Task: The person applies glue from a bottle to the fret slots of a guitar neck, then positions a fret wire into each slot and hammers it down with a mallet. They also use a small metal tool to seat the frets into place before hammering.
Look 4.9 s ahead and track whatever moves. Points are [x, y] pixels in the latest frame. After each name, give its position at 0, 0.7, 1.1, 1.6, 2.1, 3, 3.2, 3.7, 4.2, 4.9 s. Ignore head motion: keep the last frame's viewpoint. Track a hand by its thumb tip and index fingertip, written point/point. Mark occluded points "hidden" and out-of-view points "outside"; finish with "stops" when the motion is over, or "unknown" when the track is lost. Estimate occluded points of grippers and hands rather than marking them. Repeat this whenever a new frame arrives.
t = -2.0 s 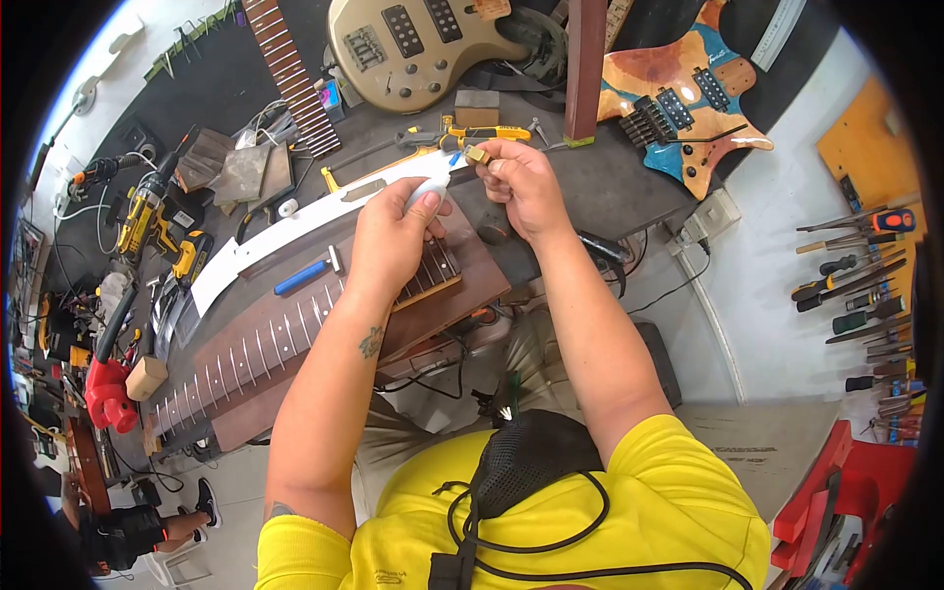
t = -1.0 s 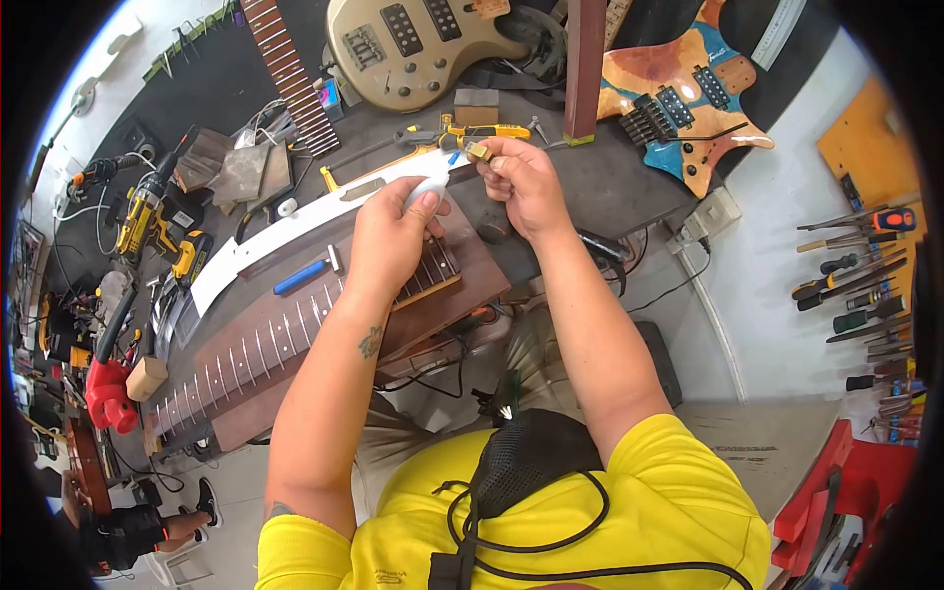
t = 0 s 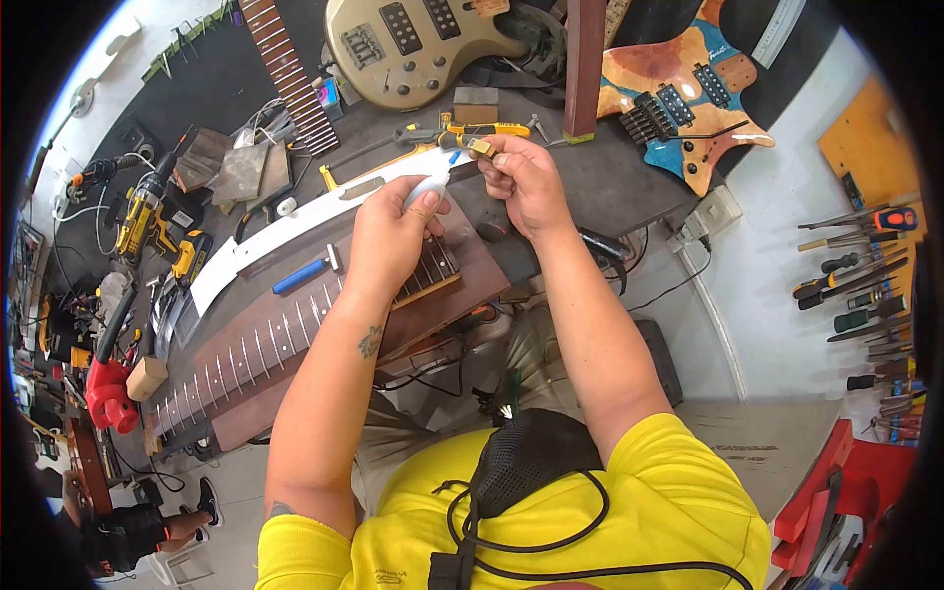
white glue bottle with blue tip: [432, 183] [432, 183] [433, 183] hidden hidden [321, 186] [284, 230] [291, 234] [315, 234] [352, 239]
gold and black lighter: [481, 147] [485, 146] [490, 143] [496, 140] [496, 140] [575, 165] [587, 167] stops
right hand: [498, 154]/[475, 145] [502, 150]/[478, 144] [509, 147]/[482, 143] [512, 146]/[488, 140] [511, 146]/[489, 138] [552, 192]/[571, 169] [513, 233]/[531, 204] [515, 232]/[530, 205] [519, 221]/[530, 203] [519, 219]/[530, 206]

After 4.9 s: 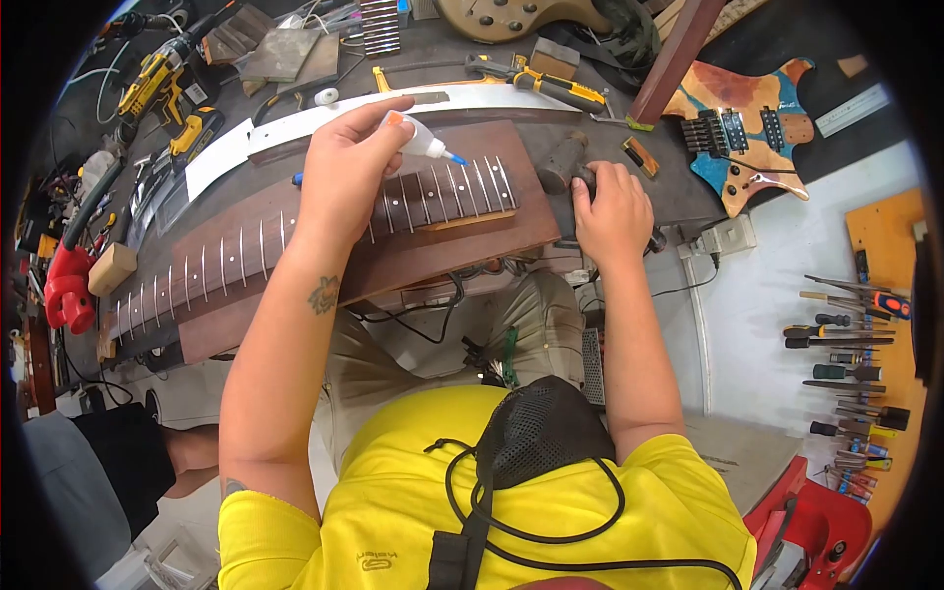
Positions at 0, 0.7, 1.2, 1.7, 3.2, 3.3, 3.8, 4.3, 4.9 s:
white glue bottle with blue tip: [417, 140] [422, 150] [423, 152] [380, 124] [361, 122] [365, 122] [382, 138] [406, 161] [417, 156]
black mallet with brass face: [563, 162] [563, 162] [563, 162] [579, 173] [477, 192] [477, 191] [481, 200] [525, 196] [512, 202]
left hand: [406, 120]/[413, 102] [425, 139]/[429, 110] [425, 145]/[427, 117] [368, 106]/[376, 90] [343, 108]/[354, 108] [343, 105]/[354, 107] [362, 110]/[372, 127] [386, 131]/[408, 117] [414, 141]/[420, 118]

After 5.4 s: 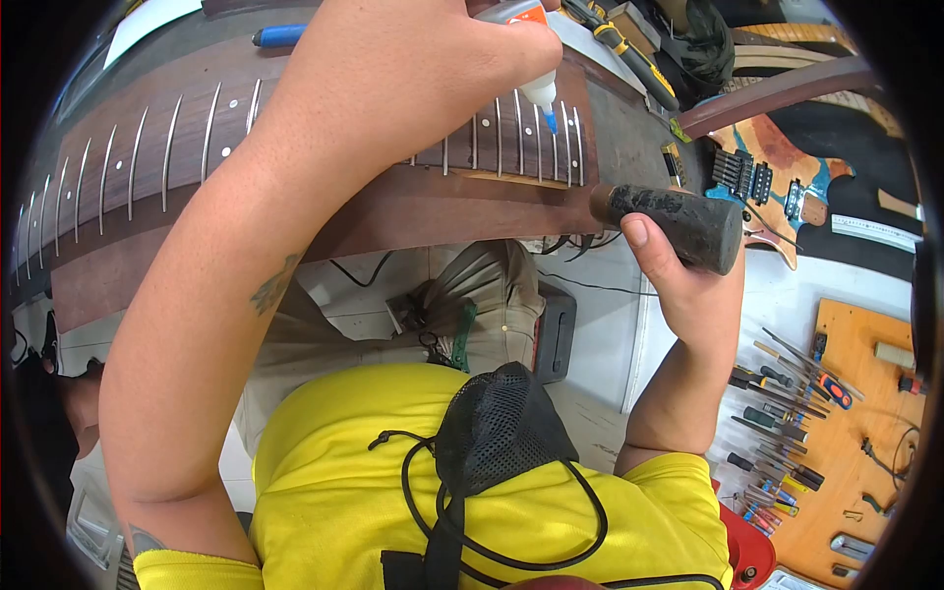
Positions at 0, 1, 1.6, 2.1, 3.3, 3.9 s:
white glue bottle with blue tip: [533, 62] [507, 21] [488, 2] [477, 7] [515, 38] [508, 23]
black mallet with brass face: [671, 221] [651, 185] [647, 141] [639, 81] [633, 69] [668, 75]
left hand: [565, 35]/[552, 10] outside outside outside outside outside
right hand: [620, 218]/[636, 218] [597, 189]/[613, 184] [593, 151]/[612, 146] [597, 84]/[610, 92] [591, 70]/[618, 100] [634, 62]/[652, 97]

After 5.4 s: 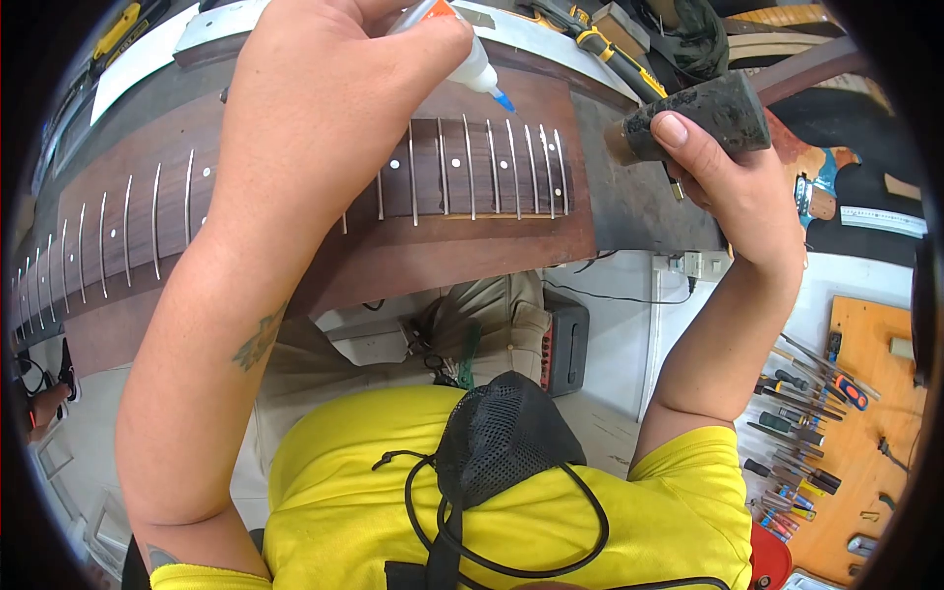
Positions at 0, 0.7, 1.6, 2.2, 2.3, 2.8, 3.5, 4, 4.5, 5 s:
white glue bottle with blue tip: [457, 49] outside outside outside outside outside outside [344, 20] [320, 22] [369, 21]
black mallet with brass face: [693, 121] [618, 93] [624, 98] [630, 133] [629, 129] [637, 170] [637, 197] [672, 229] [610, 203] [605, 210]
left hand: [486, 16]/outside outside outside outside outside outside outside outside outside outside
right hand: [658, 114]/[669, 122] [564, 106]/[590, 112] [564, 123]/[589, 114] [572, 134]/[593, 135] [573, 137]/[597, 137] [574, 177]/[594, 168] [569, 206]/[594, 197] [629, 221]/[631, 212] [537, 210]/[570, 203] [524, 222]/[562, 211]

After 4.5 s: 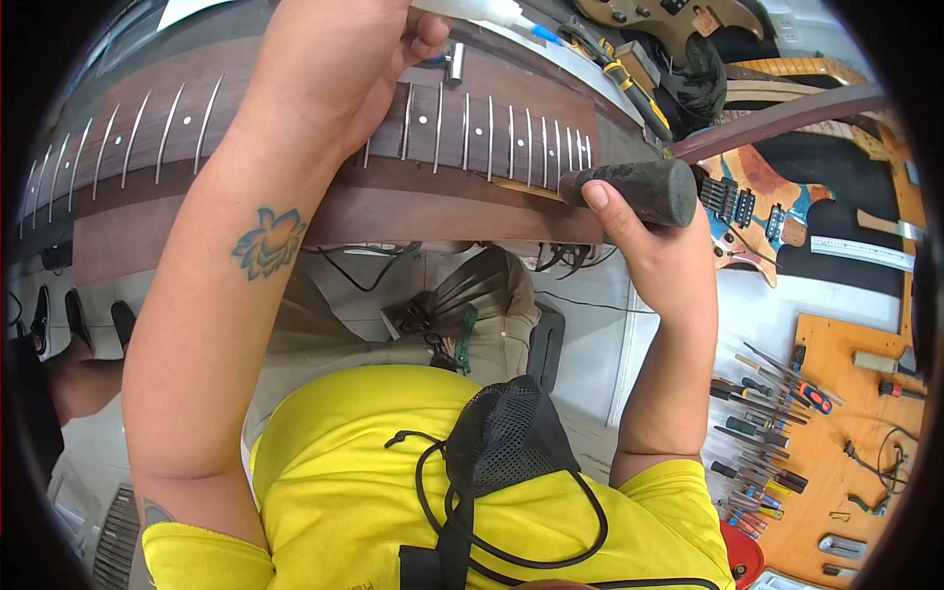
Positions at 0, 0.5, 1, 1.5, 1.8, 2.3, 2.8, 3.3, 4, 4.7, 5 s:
white glue bottle with blue tip: [475, 7] [506, 21] [476, 11] [508, 61] [520, 74] [524, 77] [525, 79] [523, 78] [499, 25] [486, 5] [487, 8]
black mallet with brass face: [634, 190] [631, 195] [631, 187] [709, 234] [707, 256] [701, 256] [687, 250] [677, 249] [654, 199] [630, 188] [630, 191]
left hand: outside outside outside [533, 29]/[517, 25] [546, 57]/[528, 38] [549, 64]/[532, 46] [552, 65]/[545, 48] [546, 61]/[527, 45] outside outside outside
right hand: [586, 186]/[601, 190] [574, 194]/[595, 195] [575, 192]/[605, 187] [696, 209]/[683, 224] [696, 236]/[683, 250] [689, 236]/[676, 254] [677, 229]/[663, 245] [658, 233]/[649, 234] [615, 192]/[617, 196] [576, 186]/[595, 192] [575, 189]/[595, 192]

